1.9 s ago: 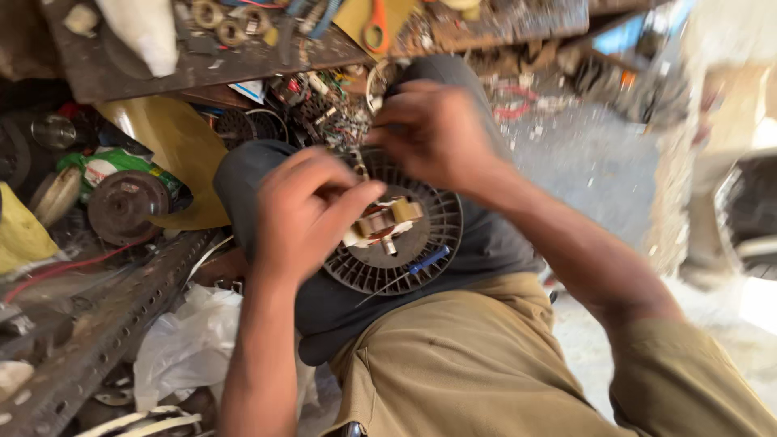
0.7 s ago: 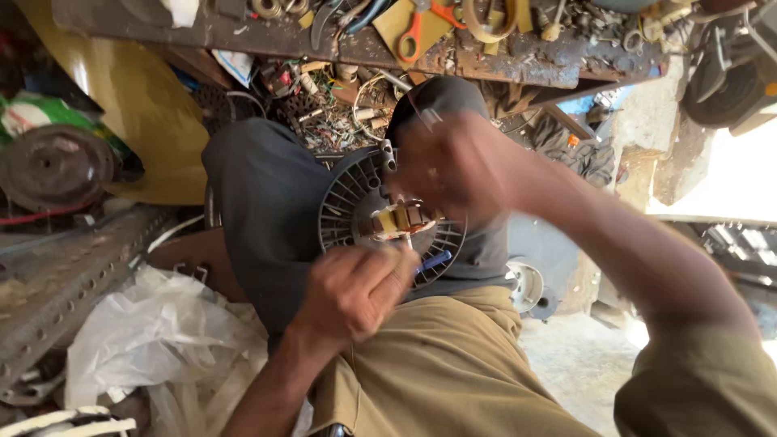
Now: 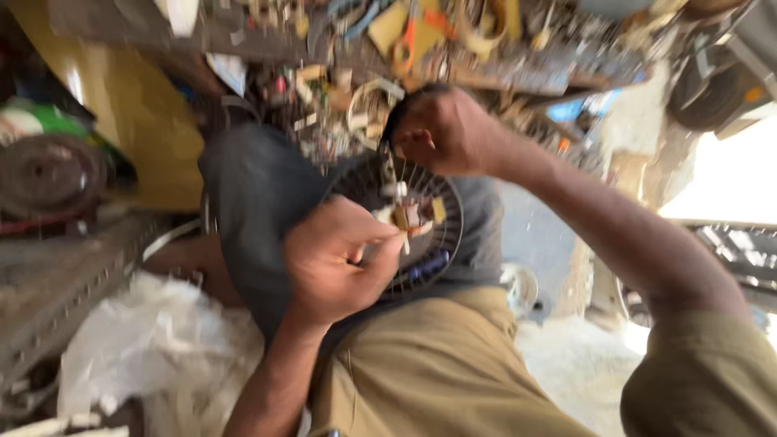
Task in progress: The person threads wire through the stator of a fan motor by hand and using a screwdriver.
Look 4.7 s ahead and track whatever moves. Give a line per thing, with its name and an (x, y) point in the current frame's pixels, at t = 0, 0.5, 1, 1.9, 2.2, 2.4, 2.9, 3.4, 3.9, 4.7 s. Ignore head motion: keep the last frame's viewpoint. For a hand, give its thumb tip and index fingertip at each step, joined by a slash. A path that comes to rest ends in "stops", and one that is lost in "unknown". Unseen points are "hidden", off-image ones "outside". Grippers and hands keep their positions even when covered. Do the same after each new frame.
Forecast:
fan motor stator with shaft: (409, 215) (409, 215) (409, 215) (400, 224) (408, 228) (403, 226) stops
thin copper wire: (396, 180) (419, 131) (424, 152) (437, 201) (441, 227) (404, 187) (431, 179) (402, 182) (407, 161) (418, 124)
left hand: (400, 235)/(391, 230) (401, 269)/(401, 253) (390, 222)/(385, 214) (413, 257)/(395, 221) (422, 270)/(416, 256) (407, 261)/(400, 253) (421, 180)/(400, 171) (393, 242)/(386, 239) (398, 224)/(390, 210) (413, 262)/(412, 251)
right hand: (396, 154)/(389, 152) (416, 208)/(407, 209) (433, 273)/(439, 268) (445, 203)/(453, 199) (455, 231)/(461, 222) (428, 169)/(423, 163) (448, 172)/(456, 169) (406, 153)/(412, 145) (447, 302)/(447, 293) (415, 210)/(411, 205)

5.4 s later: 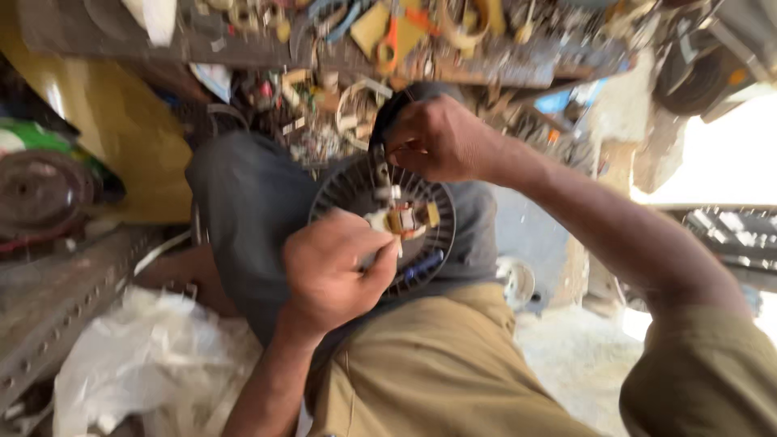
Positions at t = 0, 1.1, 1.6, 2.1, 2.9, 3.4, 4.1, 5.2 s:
thin copper wire: (391, 185) (415, 126) hidden hidden (428, 131) hidden hidden hidden
left hand: (394, 246)/(386, 246) (412, 273)/(414, 258) (394, 221)/(389, 212) (408, 198)/(395, 188) (409, 251)/(407, 238) (400, 197)/(393, 188) (390, 210)/(387, 203) (395, 229)/(387, 227)
right hand: (402, 162)/(392, 159) (415, 237)/(424, 231) (449, 288)/(444, 282) (450, 229)/(438, 227) (440, 253)/(434, 247) (449, 271)/(456, 275) (431, 282)/(441, 278) (428, 119)/(434, 112)

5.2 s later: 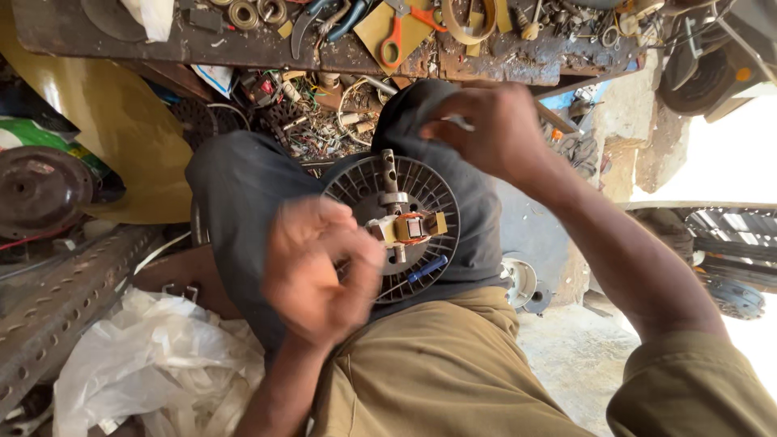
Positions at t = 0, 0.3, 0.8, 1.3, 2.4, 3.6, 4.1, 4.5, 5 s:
fan motor stator with shaft: (406, 227) (406, 227) (406, 227) (408, 225) (400, 237) (418, 224) (385, 236) stops
thin copper wire: hidden (424, 210) (400, 195) (433, 148) hidden hidden (421, 196) (415, 203) (409, 213)
left hand: (390, 238)/(382, 235) (415, 193)/(404, 185) (398, 244)/(387, 241) (408, 252)/(407, 240) (393, 257)/(367, 213) (396, 247)/(392, 227) (406, 189)/(394, 186) (418, 287)/(420, 271) (398, 202)/(390, 199)
right hand: (424, 126)/(430, 120) (450, 246)/(445, 233) (410, 169)/(404, 166) (436, 285)/(451, 280) (470, 149)/(465, 107) (414, 199)/(389, 188) (449, 192)/(445, 192) (436, 253)/(443, 254) (441, 228)/(438, 222)

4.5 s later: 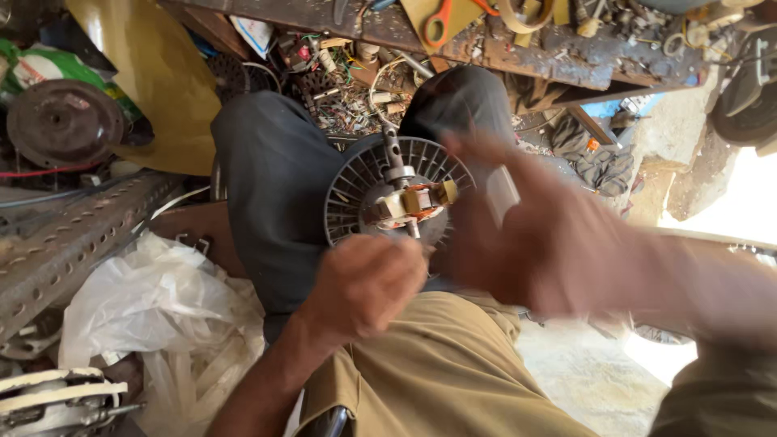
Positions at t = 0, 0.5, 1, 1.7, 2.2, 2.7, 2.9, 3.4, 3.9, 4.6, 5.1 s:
thin copper wire: (437, 174) (428, 183) hidden hidden (414, 138) (409, 166) (407, 166) (401, 166) (422, 154) (438, 117) (453, 85)
left hand: (426, 264)/(432, 247) (420, 169)/(410, 164) (412, 188)/(397, 184) (421, 161)/(404, 150) (406, 186)/(393, 184) (402, 223)/(402, 215) (431, 161)/(412, 153) (417, 212)/(403, 198) (412, 217)/(405, 209) (408, 208)/(397, 203) (429, 255)/(428, 240)
right hand: (453, 231)/(460, 234) (459, 205)/(458, 198) (431, 128)/(426, 123) (473, 155)/(475, 156) (432, 121)/(433, 116) (413, 144)/(404, 141) (462, 139)/(466, 130) (410, 141)/(403, 141) (430, 115)/(425, 110) (412, 128)/(409, 126) (437, 193)/(440, 192)

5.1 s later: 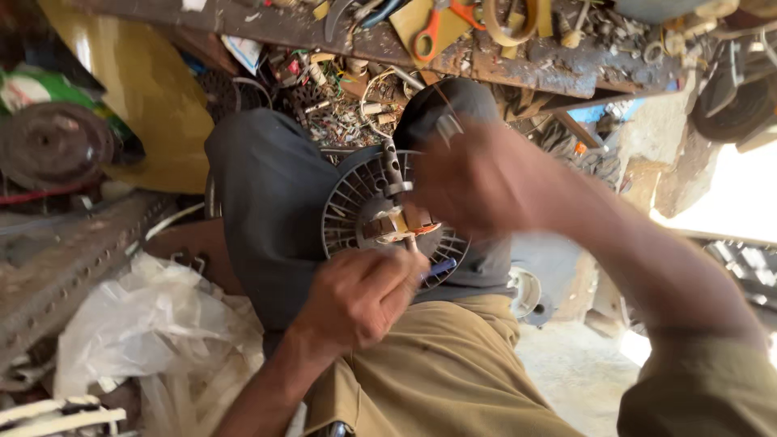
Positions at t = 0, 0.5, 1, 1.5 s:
thin copper wire: (444, 100) (445, 123) (439, 199) hidden
left hand: (428, 264)/(426, 249) (408, 189)/(402, 184) (434, 178)/(422, 166) (432, 191)/(412, 185)
right hand: (433, 204)/(436, 202) (465, 276)/(474, 268) (472, 212)/(488, 214) (446, 157)/(451, 156)

